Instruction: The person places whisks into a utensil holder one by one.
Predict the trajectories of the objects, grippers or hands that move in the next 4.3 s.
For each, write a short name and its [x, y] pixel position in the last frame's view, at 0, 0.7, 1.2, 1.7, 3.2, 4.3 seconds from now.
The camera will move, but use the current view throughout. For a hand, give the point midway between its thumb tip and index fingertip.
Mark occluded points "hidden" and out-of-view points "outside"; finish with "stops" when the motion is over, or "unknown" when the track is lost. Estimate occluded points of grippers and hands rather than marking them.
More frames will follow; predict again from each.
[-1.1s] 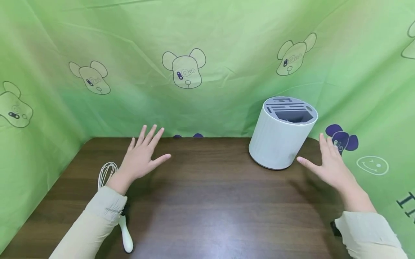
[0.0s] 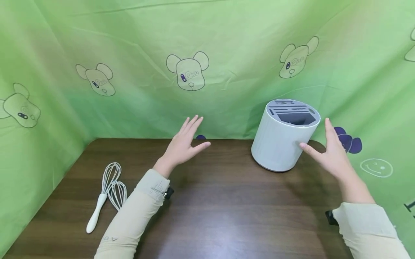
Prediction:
left hand: [217, 130] [245, 118] [268, 114] [274, 116] [287, 121] [282, 125]
right hand: [327, 131] [325, 122] [325, 120] [317, 120] [317, 125] [312, 128]

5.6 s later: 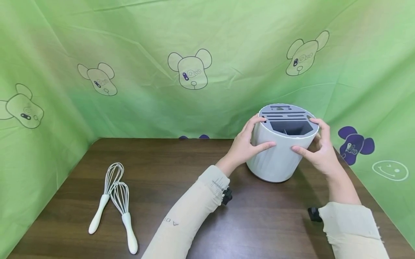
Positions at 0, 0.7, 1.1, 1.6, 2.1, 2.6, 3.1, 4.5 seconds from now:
white cylindrical utensil holder: [282, 144] [278, 147] [275, 149] [272, 151] [268, 154] [262, 156] [257, 160] [242, 171]
left hand: [281, 131] [275, 134] [272, 136] [270, 138] [265, 140] [258, 144] [253, 148] [234, 160]
right hand: [314, 134] [309, 138] [306, 140] [304, 142] [299, 144] [293, 148] [288, 153] [271, 164]

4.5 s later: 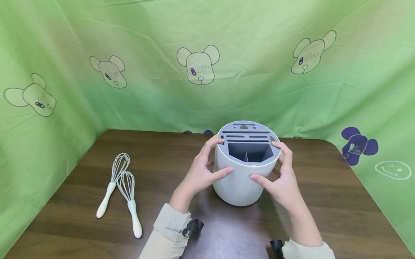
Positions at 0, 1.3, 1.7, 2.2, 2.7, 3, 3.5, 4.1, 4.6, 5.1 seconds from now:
white cylindrical utensil holder: [245, 164] [233, 171] [229, 175] [227, 179] [225, 181] [225, 182] [224, 185] [221, 191] stops
left hand: [238, 154] [223, 165] [218, 170] [214, 177] [211, 180] [211, 180] [211, 182] [206, 189] [205, 190] [204, 185]
right hand: [274, 158] [260, 170] [256, 175] [253, 182] [251, 186] [252, 186] [251, 189] [248, 197] [249, 196] [251, 188]

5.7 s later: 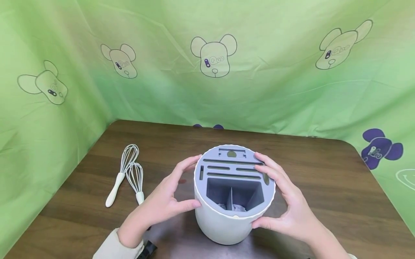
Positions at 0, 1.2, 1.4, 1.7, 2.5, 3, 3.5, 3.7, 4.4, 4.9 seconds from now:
white whisk: [139, 194] [139, 194] [139, 194] [139, 194] [139, 194] [139, 194] [140, 194] [139, 192] [139, 190] [139, 185]
left hand: [211, 179] [153, 169] [151, 173] [148, 179] [149, 194] [154, 201] [152, 199] [150, 195] [150, 194] [151, 189]

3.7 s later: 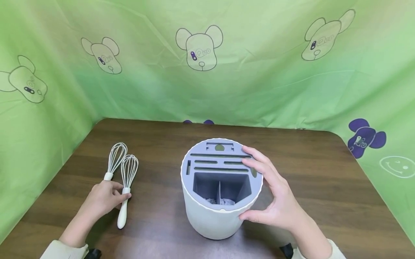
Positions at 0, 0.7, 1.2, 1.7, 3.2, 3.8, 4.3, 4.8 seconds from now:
white whisk: [126, 191] [126, 189] [126, 184] [127, 179] [134, 157] [143, 161] [147, 162] [158, 159]
left hand: [140, 194] [139, 193] [140, 187] [141, 181] [149, 160] [159, 166] [162, 168] [174, 166]

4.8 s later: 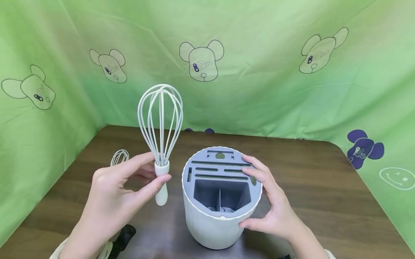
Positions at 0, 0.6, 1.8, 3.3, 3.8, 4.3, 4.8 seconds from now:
white whisk: [162, 165] [170, 163] [221, 171] [242, 199] [239, 201] stops
left hand: [177, 172] [185, 170] [236, 174] [254, 205] [256, 205] [256, 189] [250, 200]

